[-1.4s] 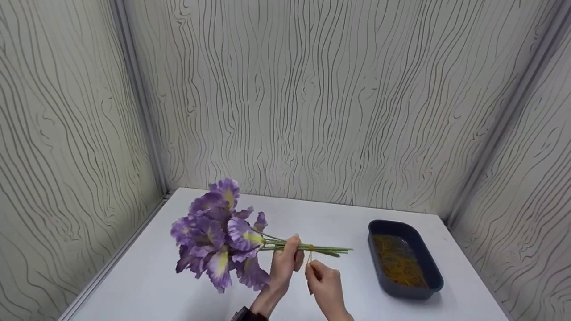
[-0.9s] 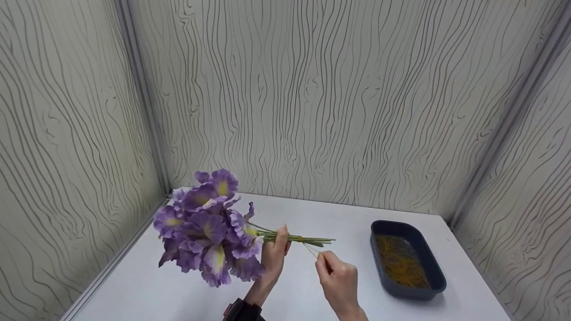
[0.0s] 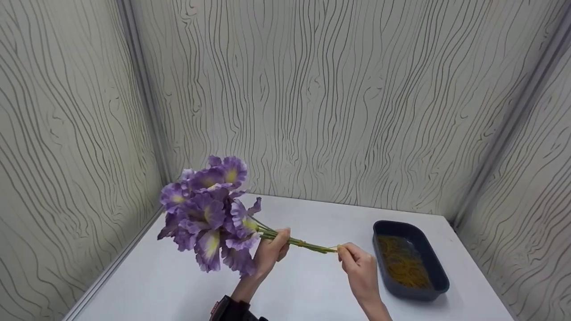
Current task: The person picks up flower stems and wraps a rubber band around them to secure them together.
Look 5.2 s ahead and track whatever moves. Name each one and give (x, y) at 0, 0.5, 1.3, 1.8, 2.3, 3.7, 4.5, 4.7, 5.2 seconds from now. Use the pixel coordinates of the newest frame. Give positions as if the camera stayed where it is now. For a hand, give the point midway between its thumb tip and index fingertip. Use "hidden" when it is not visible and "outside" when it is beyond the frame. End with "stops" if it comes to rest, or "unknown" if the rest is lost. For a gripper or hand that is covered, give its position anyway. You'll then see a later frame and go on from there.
bunch of purple flowers: (225, 221) (224, 219) (224, 219) (226, 218) (236, 219) (264, 218) (297, 217) (307, 215) (315, 218)
yellow rubber band: (314, 246) (316, 246) (313, 247) (312, 249) (307, 254) (315, 271) (311, 277) (313, 274) (318, 278)
left hand: (292, 246) (291, 245) (289, 246) (288, 248) (293, 251) (309, 267) (314, 270) (318, 270) (327, 261)
right hand: (344, 258) (348, 258) (346, 260) (343, 261) (333, 264) (324, 278) (318, 288) stops

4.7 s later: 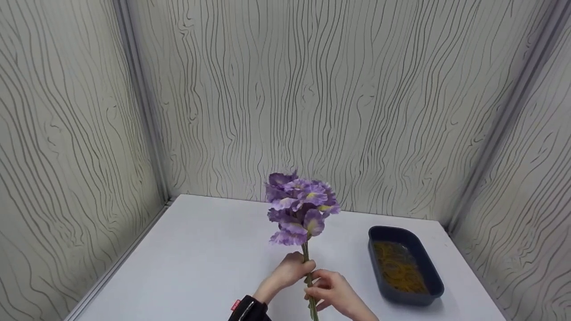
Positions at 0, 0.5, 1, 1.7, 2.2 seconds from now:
bunch of purple flowers: (302, 221) (310, 224) (316, 231) (323, 239) hidden
yellow rubber band: (309, 280) (313, 283) (316, 289) (320, 291) hidden
left hand: (313, 275) (322, 266) (328, 272) (318, 278) unknown
right hand: (312, 292) (315, 294) (318, 303) (323, 304) unknown

